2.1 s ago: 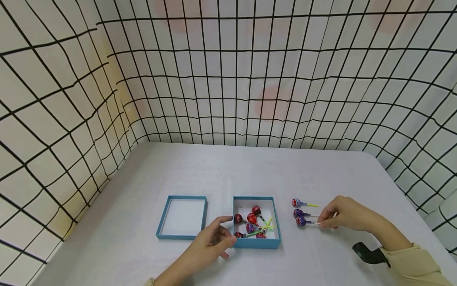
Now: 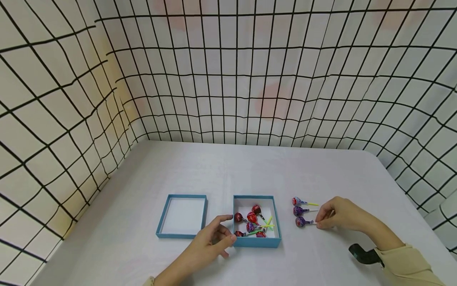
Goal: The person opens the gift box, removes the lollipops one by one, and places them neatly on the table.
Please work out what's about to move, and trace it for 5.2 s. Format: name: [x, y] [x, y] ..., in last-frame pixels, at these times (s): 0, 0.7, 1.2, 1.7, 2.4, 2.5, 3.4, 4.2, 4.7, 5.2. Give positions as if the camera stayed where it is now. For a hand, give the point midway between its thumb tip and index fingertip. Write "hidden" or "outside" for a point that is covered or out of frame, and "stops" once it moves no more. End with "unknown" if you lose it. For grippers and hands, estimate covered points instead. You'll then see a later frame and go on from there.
right hand: [320, 224] [320, 223] [317, 217] [299, 210] [274, 210] [272, 210] [264, 224] [265, 228] stops

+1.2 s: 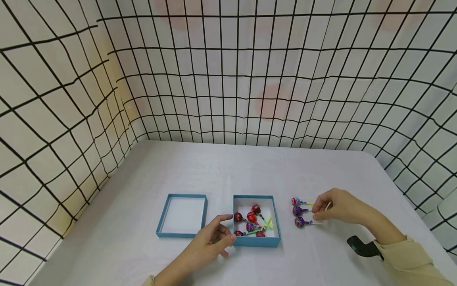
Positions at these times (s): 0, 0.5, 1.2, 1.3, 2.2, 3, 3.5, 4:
right hand: [317, 216] [298, 210] [274, 210] [272, 210] [263, 223] [265, 228] stops

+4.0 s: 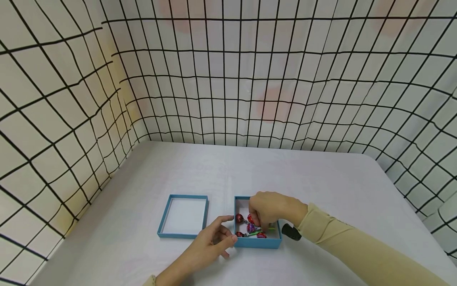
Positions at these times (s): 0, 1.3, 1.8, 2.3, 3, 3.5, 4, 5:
purple and pink lollipop with yellow stick: [252, 228] [253, 219] [258, 212] [271, 208] [283, 211] [290, 215] [297, 224] [304, 235]
right hand: [264, 230] [266, 219] [272, 211] [284, 210] [296, 214] [304, 219] [310, 227] [317, 237]

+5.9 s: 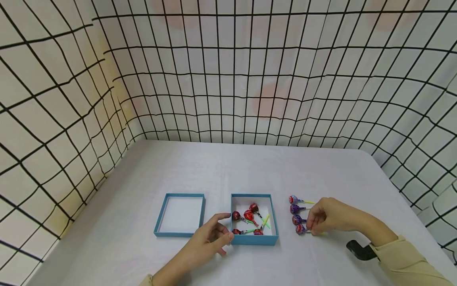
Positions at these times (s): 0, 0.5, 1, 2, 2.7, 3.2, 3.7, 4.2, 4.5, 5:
pinkish-red lollipop with yellow stick: [258, 232] [258, 232] [258, 232] [258, 232] [258, 232] [255, 231] [253, 230] [253, 230] [251, 229] [248, 220]
right hand: [312, 231] [306, 221] [287, 210] [265, 219] [263, 225] [263, 225] [262, 226] [262, 226] [261, 225] [261, 218]

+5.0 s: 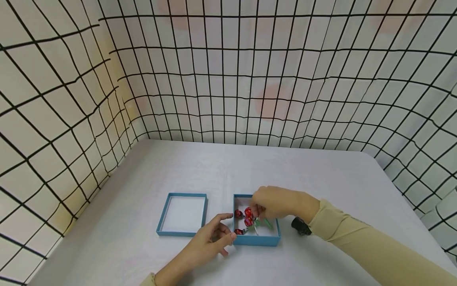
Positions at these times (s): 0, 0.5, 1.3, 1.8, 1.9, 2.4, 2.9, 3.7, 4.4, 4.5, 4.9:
pinkish-red lollipop with yellow stick: [250, 221] [251, 213] [269, 206] [288, 212] [291, 215] [299, 229] [306, 241] stops
right hand: [263, 219] [265, 212] [282, 207] [302, 216] [304, 219] [313, 232] [319, 244] [317, 243] [296, 217] [292, 215] [274, 213]

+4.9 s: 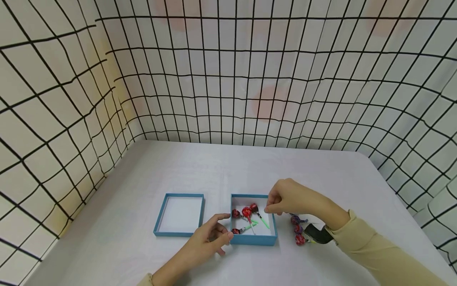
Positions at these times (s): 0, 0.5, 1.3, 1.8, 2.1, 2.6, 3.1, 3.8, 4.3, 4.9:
bright red lollipop with white stick: [247, 212] [247, 212] [247, 212] [245, 213] [244, 212] [243, 209] [245, 204] [265, 194] [287, 193] [306, 200]
right hand: [271, 212] [261, 220] [255, 230] [256, 229] [257, 225] [258, 219] [262, 212] [282, 201] [303, 200] [322, 203]

